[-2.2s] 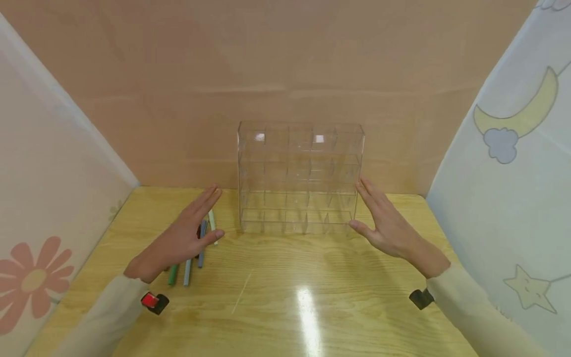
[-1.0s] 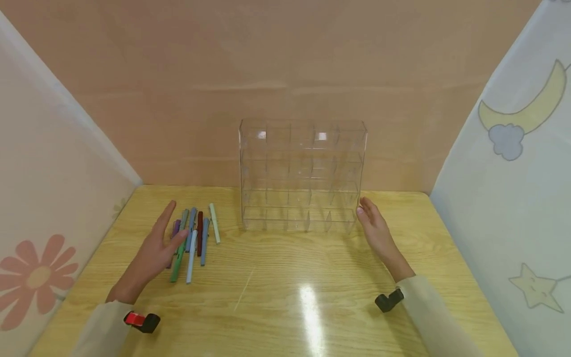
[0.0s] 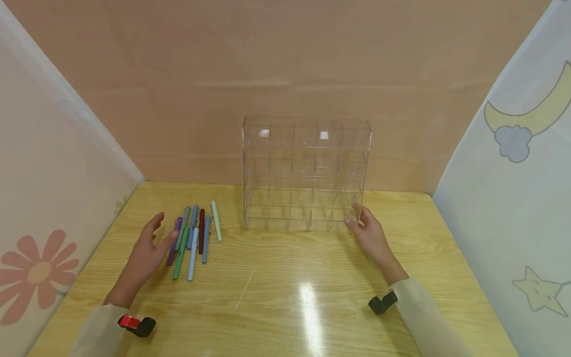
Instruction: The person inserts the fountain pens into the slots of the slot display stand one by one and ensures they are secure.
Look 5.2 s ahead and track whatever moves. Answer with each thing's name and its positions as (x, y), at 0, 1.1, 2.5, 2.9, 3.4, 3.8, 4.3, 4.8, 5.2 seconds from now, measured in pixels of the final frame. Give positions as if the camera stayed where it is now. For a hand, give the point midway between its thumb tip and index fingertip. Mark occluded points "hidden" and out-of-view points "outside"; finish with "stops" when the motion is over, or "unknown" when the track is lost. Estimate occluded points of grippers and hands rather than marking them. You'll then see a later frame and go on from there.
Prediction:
purple fountain pen: (174, 241) (174, 241) (169, 238) (161, 242) (149, 238) (158, 232) (174, 225) (191, 220) (204, 215)
left hand: (168, 224) (167, 227) (168, 236) (161, 236) (147, 229) (159, 221) (176, 215) (192, 211) (205, 208)

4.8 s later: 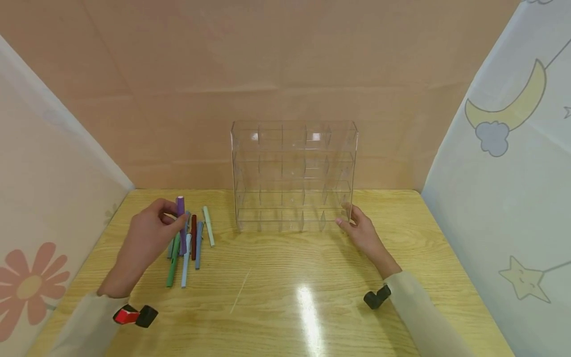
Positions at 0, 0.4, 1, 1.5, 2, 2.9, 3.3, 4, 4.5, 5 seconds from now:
purple fountain pen: (182, 225) (195, 220) (213, 219) (222, 217) (235, 214) (253, 212) (264, 212) (284, 210) (299, 210) (308, 208)
left hand: (183, 216) (197, 213) (214, 212) (222, 211) (235, 210) (255, 207) (266, 208) (284, 210) (300, 210) (309, 208)

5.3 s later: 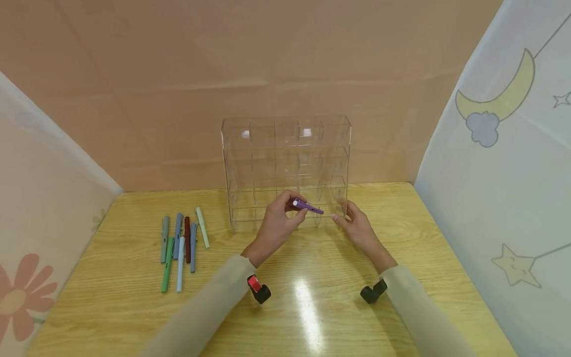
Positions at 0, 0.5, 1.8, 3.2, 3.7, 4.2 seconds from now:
purple fountain pen: (308, 207) (313, 210) (321, 215) stops
left hand: (311, 208) (317, 211) (326, 217) (317, 211) (290, 211) (254, 210)

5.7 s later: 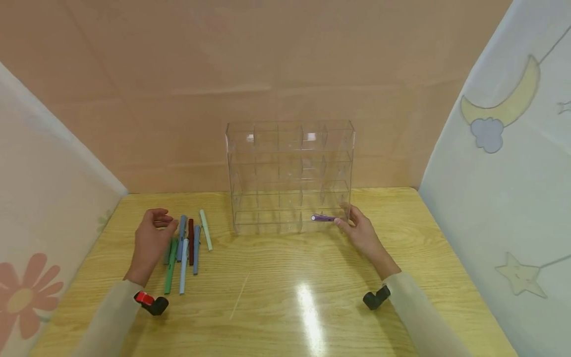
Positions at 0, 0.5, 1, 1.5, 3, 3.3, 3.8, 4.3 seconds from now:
gray-green fountain pen: (167, 254) (167, 254) (167, 254) (169, 241) (158, 243) (156, 244) (154, 240) (162, 224)
left hand: (171, 216) (166, 220) (167, 224) (168, 227) (156, 223) (152, 226) (147, 227) (152, 214)

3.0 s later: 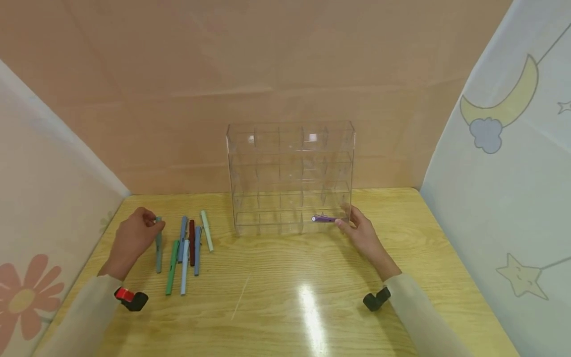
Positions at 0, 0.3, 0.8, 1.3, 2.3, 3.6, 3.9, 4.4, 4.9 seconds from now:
gray-green fountain pen: (159, 245) (156, 245) (154, 242) (162, 226) (198, 213) (269, 211) (280, 212) (286, 210) (296, 214)
left hand: (158, 224) (153, 227) (149, 228) (154, 215) (186, 204) (265, 206) (276, 207) (283, 206) (295, 211)

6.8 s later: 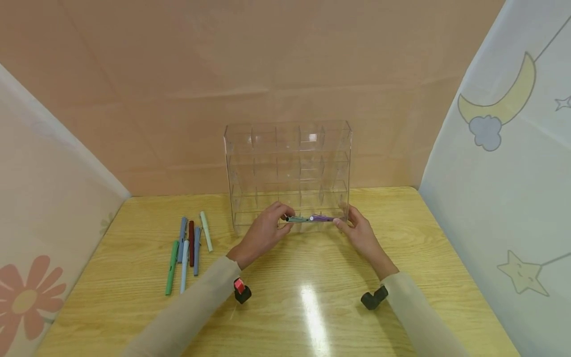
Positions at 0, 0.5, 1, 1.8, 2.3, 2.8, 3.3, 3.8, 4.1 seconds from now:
left hand: (298, 223) (298, 220) (286, 219) (256, 226) (221, 238) (180, 247) (174, 253) (172, 251) (169, 250)

